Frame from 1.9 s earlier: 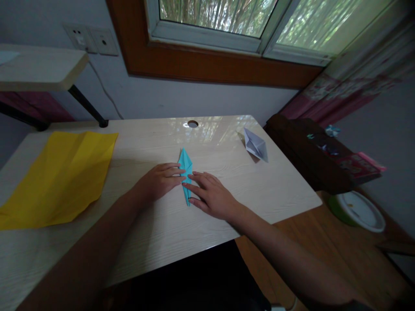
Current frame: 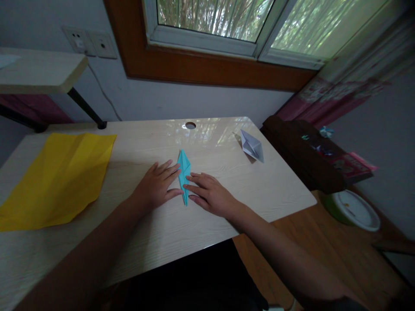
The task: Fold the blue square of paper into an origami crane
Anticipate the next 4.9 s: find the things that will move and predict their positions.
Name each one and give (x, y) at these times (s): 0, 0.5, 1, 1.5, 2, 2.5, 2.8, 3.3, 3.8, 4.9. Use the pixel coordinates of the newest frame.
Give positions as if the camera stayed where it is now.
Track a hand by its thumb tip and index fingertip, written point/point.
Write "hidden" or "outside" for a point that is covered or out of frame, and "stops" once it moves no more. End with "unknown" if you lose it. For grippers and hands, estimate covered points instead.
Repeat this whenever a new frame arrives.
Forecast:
blue folded origami paper: (184, 174) (185, 175) (185, 175) (187, 174) (194, 169) (199, 171) (201, 172) stops
left hand: (181, 192)/(183, 173) (182, 192)/(183, 171) (183, 190)/(184, 171) (182, 188)/(183, 171) (183, 189)/(184, 179) (177, 182)/(182, 178) (174, 178)/(178, 178) (178, 181)/(179, 181) (178, 180)/(174, 184) (178, 186)/(183, 179)
right hand: (192, 199)/(184, 188) (195, 199)/(185, 190) (196, 199)/(185, 192) (195, 201)/(184, 191) (193, 188)/(187, 183) (191, 177)/(188, 174) (191, 175)/(193, 178) (190, 176)/(189, 175) stops

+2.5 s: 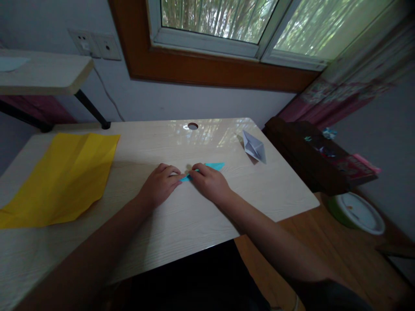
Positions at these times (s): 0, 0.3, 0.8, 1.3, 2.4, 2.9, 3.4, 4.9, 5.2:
left hand: (179, 182)/(184, 178) (177, 178)/(181, 178) (180, 181)/(182, 181) (181, 180)/(176, 184) (180, 186)/(185, 179) (180, 187)/(185, 179) (179, 187)/(185, 179) (180, 183)/(181, 178) (180, 183)/(181, 179)

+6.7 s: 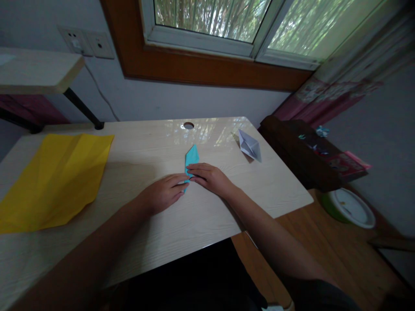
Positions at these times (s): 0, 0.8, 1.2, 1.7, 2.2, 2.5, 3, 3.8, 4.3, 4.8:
blue folded origami paper: (191, 167) (190, 167) (186, 169) (186, 168) (179, 166) (175, 164) (174, 164) (174, 165) (174, 165) (169, 167)
left hand: (183, 192)/(190, 187) (183, 194)/(191, 188) (181, 194)/(193, 191) (183, 194)/(193, 188) (182, 189)/(188, 178) (179, 184)/(184, 174) (178, 184)/(183, 172) (171, 178)/(168, 164) (168, 176)/(164, 162) (173, 180)/(181, 176)
right hand: (192, 180)/(186, 174) (195, 173)/(188, 169) (194, 177)/(186, 174) (196, 174)/(187, 169) (195, 177)/(188, 173) (192, 186)/(185, 181) (189, 188)/(182, 183) stops

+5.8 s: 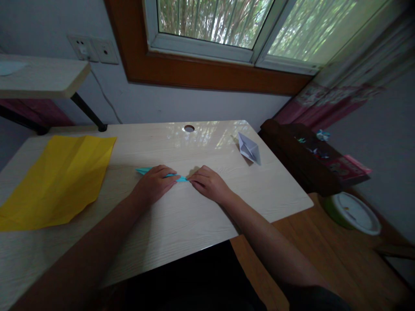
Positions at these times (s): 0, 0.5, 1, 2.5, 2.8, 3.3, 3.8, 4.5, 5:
left hand: (175, 182)/(181, 178) (176, 182)/(181, 179) (176, 182)/(180, 180) (168, 181)/(166, 164) (161, 174)/(158, 159) (151, 163)/(144, 152) (156, 165)/(153, 157) (160, 171)/(163, 162) (163, 172)/(165, 162)
right hand: (192, 182)/(188, 182) (190, 181)/(188, 179) (189, 186)/(187, 184) (188, 189)/(179, 185) (187, 190)/(178, 185) (185, 194)/(176, 190) (174, 195)/(166, 193) (168, 171)/(164, 162) (167, 174)/(165, 162)

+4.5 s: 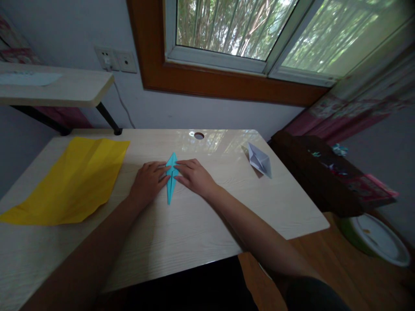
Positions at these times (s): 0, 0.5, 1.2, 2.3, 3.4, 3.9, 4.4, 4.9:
blue folded origami paper: (172, 176) (173, 179) (176, 181) (176, 174) (182, 169) (188, 167) (192, 162) (190, 159)
left hand: (169, 177)/(172, 168) (172, 178)/(174, 168) (171, 175)/(172, 163) (176, 180)/(170, 165) (182, 181)/(182, 187) (185, 185)/(186, 190) stops
right hand: (177, 178)/(174, 168) (176, 181)/(174, 169) (180, 175)/(182, 160) (184, 169)/(190, 162) (179, 172)/(183, 177) (185, 164)/(188, 174) (189, 160)/(191, 172) (189, 161)/(192, 158)

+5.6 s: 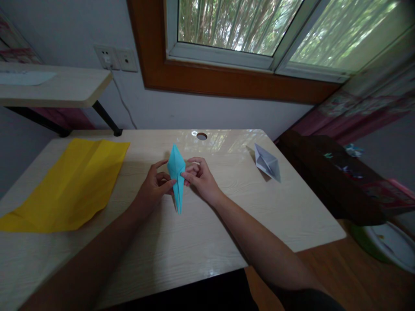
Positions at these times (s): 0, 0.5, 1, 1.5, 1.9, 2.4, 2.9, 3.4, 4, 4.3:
left hand: (178, 180)/(168, 163) (175, 178)/(169, 170) (175, 180)/(170, 173) (176, 182)/(174, 177) (174, 183)/(174, 180) (173, 182)/(172, 180) (174, 181)/(173, 178) (174, 179)/(165, 171) (176, 180)/(167, 168) (176, 179)/(167, 166)
right hand: (183, 175)/(188, 163) (182, 177)/(184, 170) (182, 179)/(183, 172) (180, 181)/(181, 178) (183, 181)/(181, 178) (185, 180)/(183, 178) (188, 175)/(185, 177) (180, 180)/(187, 176) (179, 180)/(185, 167) (181, 178)/(187, 167)

